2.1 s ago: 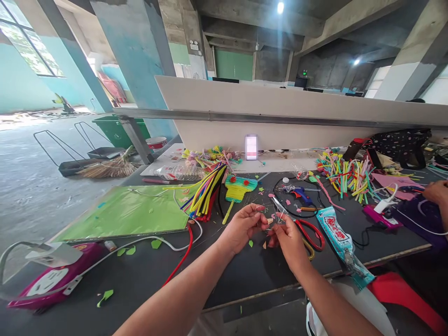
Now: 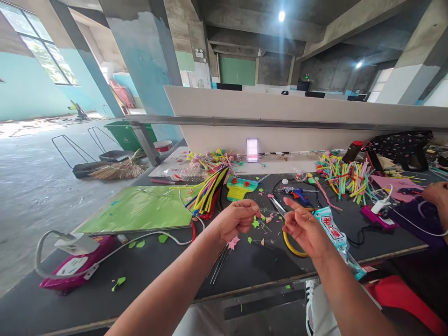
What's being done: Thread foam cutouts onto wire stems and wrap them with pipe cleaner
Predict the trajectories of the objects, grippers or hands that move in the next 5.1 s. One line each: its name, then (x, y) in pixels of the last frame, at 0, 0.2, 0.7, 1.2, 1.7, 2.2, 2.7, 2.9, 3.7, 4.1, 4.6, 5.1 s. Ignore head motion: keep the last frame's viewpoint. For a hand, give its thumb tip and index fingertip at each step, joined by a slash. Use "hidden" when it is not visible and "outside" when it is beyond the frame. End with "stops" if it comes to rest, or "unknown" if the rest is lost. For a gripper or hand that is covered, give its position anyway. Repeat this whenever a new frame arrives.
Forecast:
thin silver wire stem: (270, 226) (270, 222) (285, 254) (284, 262) (280, 270) (283, 281) (274, 279) (239, 252) (225, 228) hidden hidden hidden
small bunch of thin silver wires: hidden hidden hidden hidden hidden hidden hidden hidden hidden hidden (187, 247) (226, 240)
left hand: (259, 209)/(258, 218) (265, 209)/(267, 219) (285, 254)/(282, 268) (283, 275)/(285, 289) (274, 297)/(272, 312) (280, 315)/(275, 331) (264, 316)/outside (224, 299)/(222, 312) (213, 242)/(212, 248) (214, 234)/(217, 234) (206, 230)/(208, 232) (248, 225)/(249, 225)
right hand: (293, 214)/(286, 210) (292, 214)/(288, 202) (297, 221)/(294, 216) (296, 216)/(296, 214) (295, 214)/(295, 212) (296, 214)/(296, 212) (297, 214)/(301, 210) (303, 207)/(304, 202) (277, 222)/(275, 213) (278, 223)/(275, 216) (274, 226)/(270, 220) (274, 208)/(270, 199)

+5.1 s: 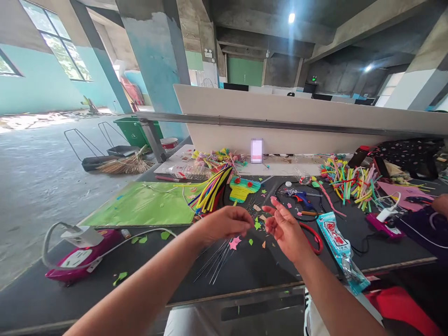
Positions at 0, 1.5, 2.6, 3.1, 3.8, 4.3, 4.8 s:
small bunch of thin silver wires: (227, 241) (257, 250) (257, 252) (261, 234) (260, 216) (257, 218) hidden
left hand: (250, 227)/(252, 227) (269, 236)/(269, 244) (268, 232)/(269, 242) (270, 222)/(270, 230) (265, 215)/(260, 220) (262, 218)/(261, 223) unknown
right hand: (278, 211)/(274, 201) (275, 215)/(270, 213) (269, 221)/(264, 221) (272, 221)/(268, 218) (274, 224)/(266, 215) (270, 225)/(263, 222) (283, 213)/(275, 206)

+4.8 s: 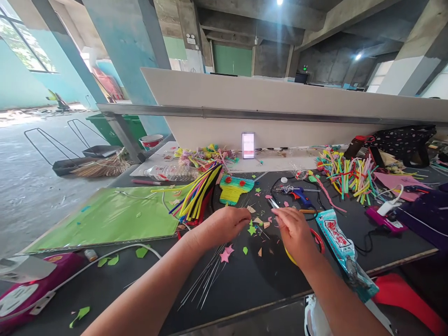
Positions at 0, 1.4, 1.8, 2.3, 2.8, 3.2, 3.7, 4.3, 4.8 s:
right hand: (280, 218)/(271, 211) (267, 241)/(260, 248) (266, 238)/(264, 242) (269, 231)/(263, 241) (263, 240)/(260, 247) (267, 236)/(260, 245) (264, 244)/(260, 250) (265, 239)/(258, 244) (269, 238)/(261, 240)

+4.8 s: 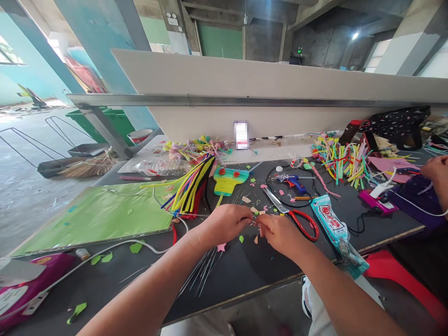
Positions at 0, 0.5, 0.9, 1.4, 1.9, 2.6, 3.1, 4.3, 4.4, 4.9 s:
small bunch of thin silver wires: (249, 222) (248, 218) (246, 216) (246, 212) (243, 209) (244, 209) (243, 200) (224, 189) (225, 189) (223, 197)
left hand: (249, 220)/(251, 224) (250, 215)/(251, 219) (249, 212)/(251, 216) (247, 207)/(250, 214) (243, 204)/(246, 210) (243, 208)/(247, 213) (245, 197)/(247, 203) (233, 184)/(229, 191) (234, 184)/(229, 191) (235, 179)/(229, 188)
right hand: (263, 226)/(256, 228) (265, 222)/(259, 223) (266, 220)/(259, 219) (264, 214)/(259, 215) (257, 208)/(252, 211) (254, 214)/(252, 218) (256, 202)/(256, 205) (244, 185)/(243, 189) (245, 185)/(244, 189) (248, 182)/(247, 186)

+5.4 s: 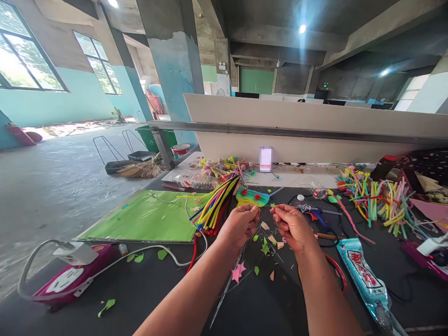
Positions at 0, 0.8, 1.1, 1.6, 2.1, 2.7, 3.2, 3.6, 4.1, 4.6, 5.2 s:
small bunch of thin silver wires: (245, 238) (228, 240) (233, 245) (244, 244) (249, 244) (245, 246) (245, 246) (215, 249) outside hidden outside
long bent silver wire: hidden hidden hidden hidden hidden hidden hidden (300, 240) outside outside hidden
left hand: (264, 206)/(258, 215) (234, 192)/(234, 195) (244, 197)/(242, 201) (252, 201)/(251, 201) (266, 211)/(263, 211) (262, 208)/(262, 205) (261, 207)/(260, 201) (233, 224)/(238, 211) outside unknown
right hand: (275, 209)/(274, 211) (286, 204)/(280, 200) (292, 204)/(288, 202) (256, 229)/(255, 220) (257, 222)/(256, 223) (263, 218)/(261, 217) (269, 216)/(269, 214) (307, 228)/(307, 223) outside outside outside

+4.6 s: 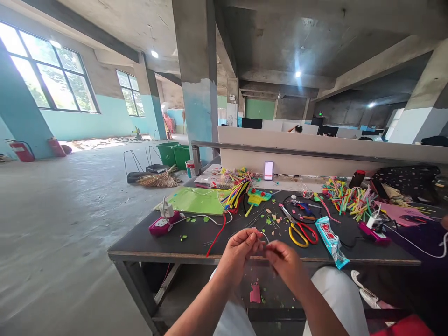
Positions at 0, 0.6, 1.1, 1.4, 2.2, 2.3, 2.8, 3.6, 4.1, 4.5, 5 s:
small bunch of thin silver wires: (251, 243) (265, 241) (259, 234) (259, 228) (255, 233) (255, 233) (258, 237) (261, 214) (259, 206) (257, 209) (257, 210)
long bent silver wire: (265, 237) (279, 252) (277, 259) (276, 258) (278, 263) (278, 263) (289, 258) (286, 218) (278, 220) (276, 223) (275, 223)
left hand: (256, 235)/(262, 237) (273, 232)/(275, 237) (270, 229)/(269, 235) (269, 221)/(269, 228) (266, 224)/(264, 230) (266, 225)/(264, 230) (265, 227)/(268, 229) (267, 201)/(272, 206) (270, 199)/(271, 201) (269, 204)/(271, 206) (269, 204)/(271, 208)
right hand: (267, 251)/(265, 252) (285, 238)/(283, 241) (291, 233)/(287, 236) (288, 229)/(280, 229) (280, 230)/(275, 232) (280, 231)/(274, 232) (281, 229)/(278, 232) (283, 197)/(280, 200) (274, 202)/(271, 206) (271, 206)/(269, 209) (271, 205)/(270, 210)

